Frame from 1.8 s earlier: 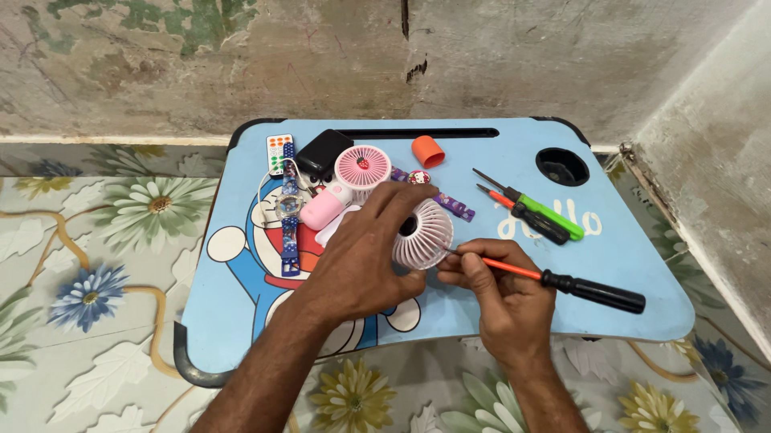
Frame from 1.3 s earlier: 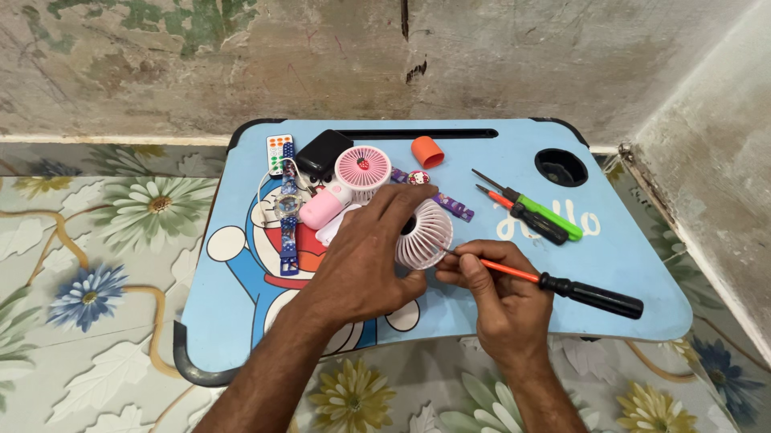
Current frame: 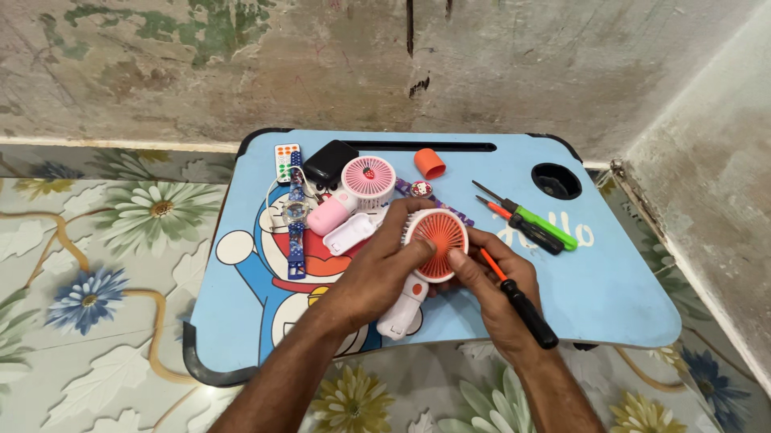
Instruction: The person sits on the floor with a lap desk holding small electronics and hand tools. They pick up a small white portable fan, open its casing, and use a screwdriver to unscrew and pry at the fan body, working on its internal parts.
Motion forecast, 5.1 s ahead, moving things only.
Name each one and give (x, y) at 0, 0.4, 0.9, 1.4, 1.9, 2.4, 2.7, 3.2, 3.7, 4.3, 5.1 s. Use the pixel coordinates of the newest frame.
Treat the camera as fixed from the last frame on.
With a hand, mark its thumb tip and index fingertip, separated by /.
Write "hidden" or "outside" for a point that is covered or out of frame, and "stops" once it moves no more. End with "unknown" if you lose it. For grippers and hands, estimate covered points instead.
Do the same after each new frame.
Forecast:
white portable fan with orange grille: (431, 253) (434, 258) (430, 258) (428, 255) (429, 256) (433, 245) (432, 243) (436, 242) (450, 238) stops
orange-shaft screwdriver with long black handle: (510, 289) (512, 284) (508, 284) (512, 284) (515, 285) (513, 285) (510, 287) (503, 289) (525, 285) stops
left hand: (426, 245)/(429, 213) (429, 251)/(435, 214) (426, 247)/(431, 216) (412, 237)/(434, 215) (406, 227)/(434, 218) (419, 243)/(424, 194) (447, 268)/(432, 198) (448, 257)/(429, 202) (433, 250)/(427, 200) (435, 245)/(420, 192) (441, 257)/(422, 208)
right hand: (455, 255)/(449, 238) (455, 256)/(454, 236) (451, 255)/(448, 237) (463, 250)/(454, 230) (464, 252)/(456, 231) (462, 251)/(467, 223) (450, 266)/(464, 216) (441, 281)/(455, 223) (482, 255)/(456, 235) stops

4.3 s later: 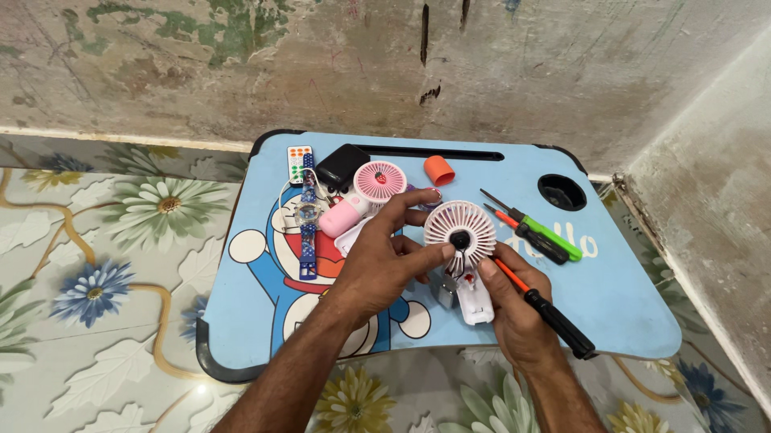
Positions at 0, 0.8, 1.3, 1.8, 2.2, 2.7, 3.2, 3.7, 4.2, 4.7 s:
white portable fan with orange grille: (461, 243) (464, 245) (465, 238) (469, 241) (469, 241) (471, 242) (469, 239) (463, 231) (467, 239) (480, 242)
left hand: (452, 252)/(436, 199) (458, 264)/(437, 215) (461, 264)/(434, 221) (468, 275)/(440, 231) (469, 273)/(441, 231) (470, 278)/(443, 232) (467, 270)/(447, 228) (465, 263)/(442, 218) (480, 272)/(463, 218) (491, 282)/(473, 223)
right hand: (487, 264)/(469, 241) (491, 260)/(470, 242) (491, 261)/(477, 234) (483, 267)/(474, 237) (485, 267)/(476, 236) (486, 266)/(477, 237) (493, 261)/(475, 235) (493, 264)/(494, 220) (476, 283)/(486, 221) (477, 279)/(479, 235)

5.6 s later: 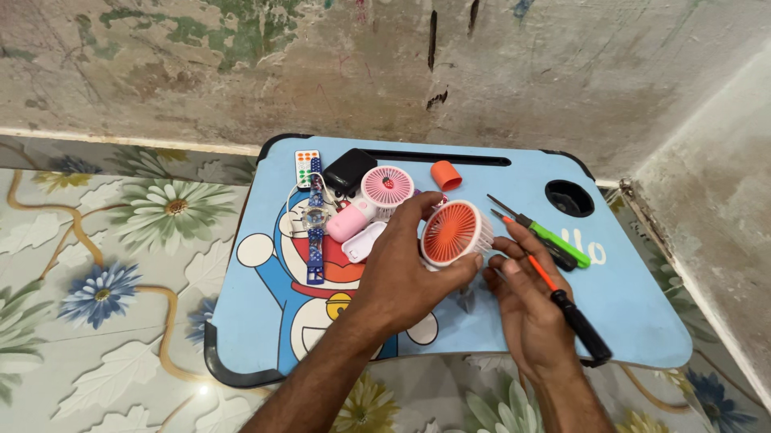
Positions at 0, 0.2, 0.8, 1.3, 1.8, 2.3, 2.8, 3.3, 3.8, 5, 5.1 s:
white portable fan with orange grille: (454, 236) (452, 244) (452, 253) (454, 251) (465, 255) (464, 255) (469, 253) (465, 257) (471, 266) (500, 269) (503, 268)
orange-shaft screwdriver with long black handle: (557, 295) (577, 295) (580, 280) (582, 282) (584, 282) (581, 277) (583, 277) (596, 277) (596, 283) (591, 295) (594, 296)
left hand: (477, 263)/(437, 196) (475, 272)/(431, 201) (479, 290)/(436, 220) (473, 283)/(438, 214) (467, 255)/(461, 232) (458, 247)/(463, 231) (464, 257)/(466, 226) (473, 283)/(467, 226) (479, 302)/(471, 239) (488, 317)/(495, 248) (487, 314)/(498, 250)
right hand: (510, 265)/(509, 225) (543, 252)/(510, 230) (539, 254)/(501, 252) (543, 255)/(504, 252) (548, 253)/(508, 251) (534, 254)/(527, 251) (537, 255)/(529, 253) (549, 256)/(535, 252) (544, 259)/(535, 253) (559, 250)/(532, 235) (563, 251)/(536, 235)

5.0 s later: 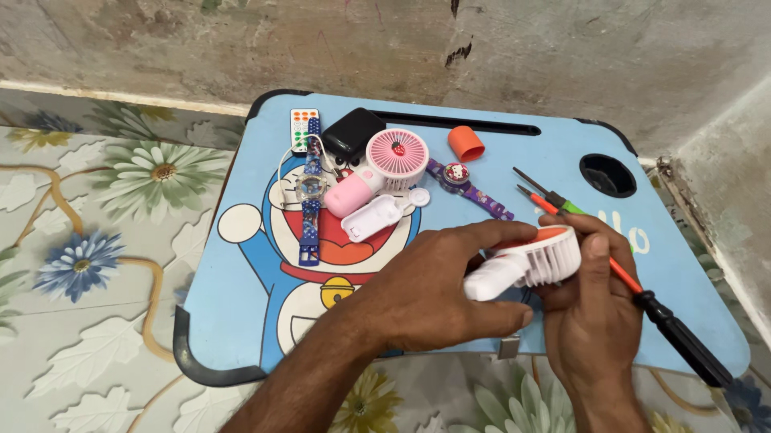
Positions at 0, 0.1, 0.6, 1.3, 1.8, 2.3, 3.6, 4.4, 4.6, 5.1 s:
white portable fan with orange grille: (530, 261) (534, 260) (523, 256) (521, 258) (521, 256) (519, 255) (516, 259) (512, 264) stops
orange-shaft screwdriver with long black handle: (642, 297) (645, 299) (631, 303) (628, 307) (628, 310) (625, 311) (620, 308) (622, 314) stops
left hand: (517, 324)/(526, 236) (517, 320)/(531, 239) (512, 282)/(523, 227) (504, 288)/(519, 227) (512, 292)/(515, 226) (510, 291)/(507, 230) (490, 232)/(494, 242) (478, 221)/(499, 240) (472, 223)/(495, 240) (471, 231)/(496, 243)
right hand: (604, 241)/(570, 221) (610, 243)/(574, 221) (600, 241)/(565, 217) (600, 243)/(563, 217) (597, 246)/(562, 218) (600, 246)/(564, 219) (593, 246)/(552, 227) (602, 256)/(552, 231) (606, 257)/(552, 233) (615, 260)/(555, 235)

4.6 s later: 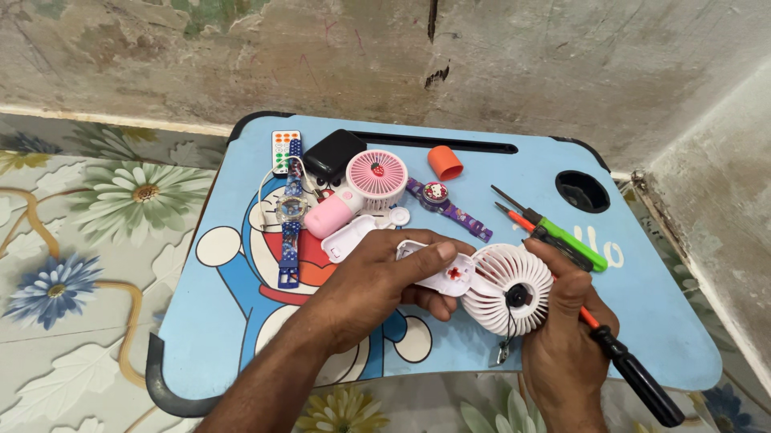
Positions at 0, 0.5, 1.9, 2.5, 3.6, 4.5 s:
white portable fan with orange grille: (492, 286) (493, 289) (484, 279) (469, 272) (452, 265) (449, 265)
orange-shaft screwdriver with long black handle: (601, 333) (601, 337) (579, 327) (574, 323) (576, 324) (591, 280)
left hand: (448, 246)/(472, 261) (448, 254)/(474, 264) (472, 303)/(463, 257) (459, 300)/(443, 258) (463, 304)/(441, 258) (463, 303)/(446, 254)
right hand: (581, 276)/(531, 251) (590, 279)/(534, 253) (551, 263)/(516, 247) (512, 282)/(519, 233) (534, 267)/(523, 234) (499, 258)/(497, 248)

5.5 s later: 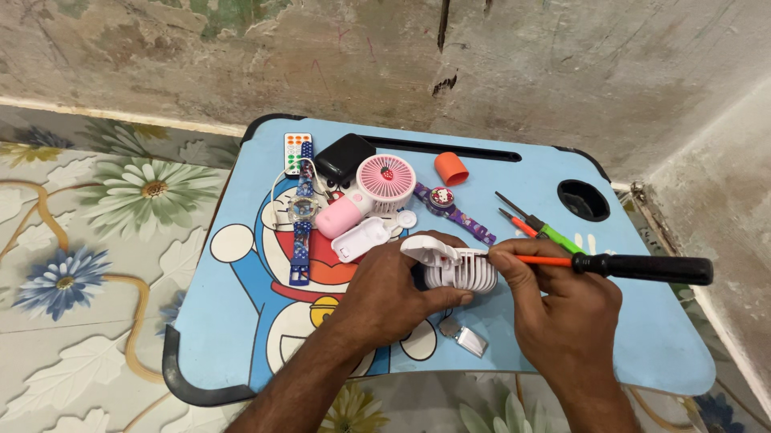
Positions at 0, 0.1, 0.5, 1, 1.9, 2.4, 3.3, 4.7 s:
orange-shaft screwdriver with long black handle: (584, 263) (583, 262) (573, 246) (566, 247) (579, 251) (576, 249) (561, 250) (566, 260)

